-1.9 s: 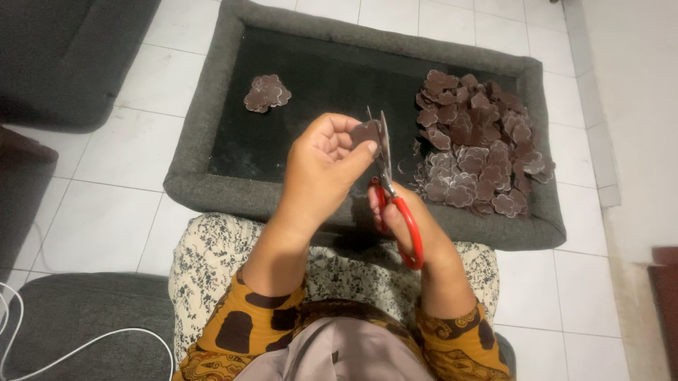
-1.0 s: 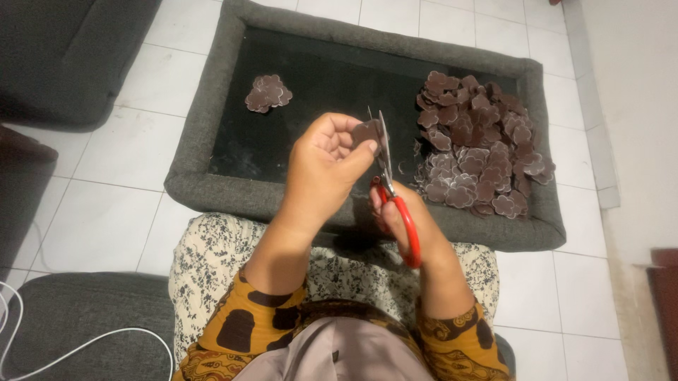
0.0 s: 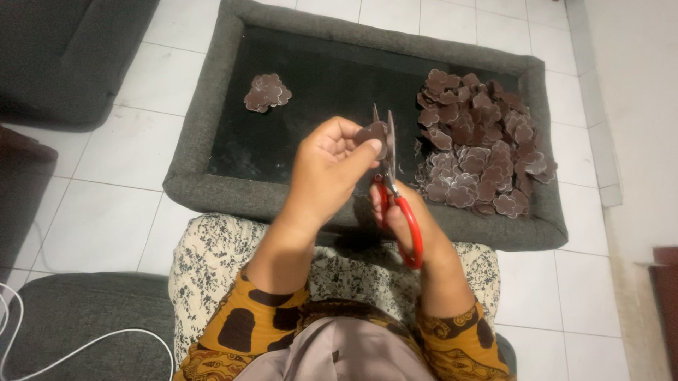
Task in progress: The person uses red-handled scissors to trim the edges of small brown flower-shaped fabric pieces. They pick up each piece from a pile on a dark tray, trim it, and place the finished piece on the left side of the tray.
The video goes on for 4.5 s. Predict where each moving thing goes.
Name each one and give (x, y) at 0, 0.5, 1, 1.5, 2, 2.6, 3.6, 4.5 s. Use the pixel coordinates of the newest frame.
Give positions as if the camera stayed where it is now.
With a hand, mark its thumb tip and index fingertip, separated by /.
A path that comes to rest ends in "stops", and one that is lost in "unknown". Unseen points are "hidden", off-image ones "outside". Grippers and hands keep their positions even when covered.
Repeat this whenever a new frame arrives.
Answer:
brown flower-shaped fabric piece: (372, 138) (378, 145) (376, 145) (377, 146) (374, 148) (376, 148) (383, 156) (392, 155)
left hand: (375, 144)/(373, 141) (380, 151)/(378, 148) (377, 151)/(378, 149) (379, 156)/(379, 149) (378, 155)/(378, 150) (380, 160)/(380, 150) (386, 159)/(387, 157) (396, 158)/(391, 163)
right hand: (393, 210)/(375, 207) (399, 213)/(377, 208) (397, 215)/(375, 211) (397, 217)/(373, 204) (396, 217)/(379, 211) (402, 223)/(375, 207) (403, 221)/(369, 195) (400, 206)/(378, 201)

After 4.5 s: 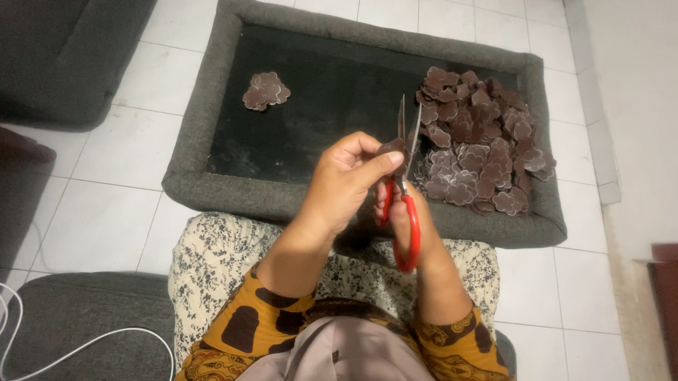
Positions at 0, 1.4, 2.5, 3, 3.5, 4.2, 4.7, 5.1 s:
brown flower-shaped fabric piece: (391, 152) (389, 149) (367, 143) (368, 141) (370, 131) (373, 133) stops
left hand: (395, 156)/(390, 160) (391, 153)/(389, 156) (379, 148)/(373, 148) (377, 148)/(374, 140) (373, 147)/(370, 137) (374, 149)/(371, 142) stops
right hand: (400, 204)/(377, 199) (401, 203)/(383, 206) (391, 211)/(365, 203) (387, 207)/(366, 201) (388, 214)/(365, 200) (389, 211)/(366, 203) (389, 213)/(374, 211) (390, 215)/(377, 215)

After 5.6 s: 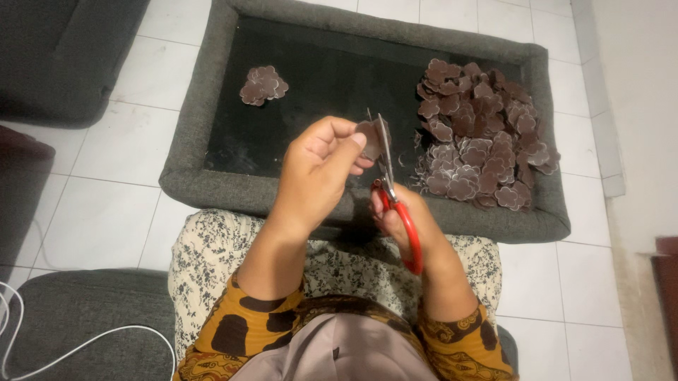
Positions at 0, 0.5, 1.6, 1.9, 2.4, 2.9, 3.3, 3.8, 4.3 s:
brown flower-shaped fabric piece: (369, 139) (371, 136) (370, 128) (370, 134) (370, 138) (365, 147) (367, 146) (382, 158) (389, 153)
left hand: (360, 138)/(367, 137) (371, 145)/(371, 133) (371, 136)/(367, 131) (376, 142)/(372, 135) (375, 148)/(367, 129) (371, 157)/(361, 129) (372, 159)/(364, 135) (382, 162)/(383, 161) (388, 157)/(385, 162)
right hand: (390, 214)/(380, 214) (391, 217)/(378, 212) (386, 201)/(365, 192) (388, 200)/(365, 188) (396, 214)/(367, 195) (394, 223)/(378, 208) (398, 223)/(372, 204) (401, 220)/(372, 203) (391, 207)/(376, 195)

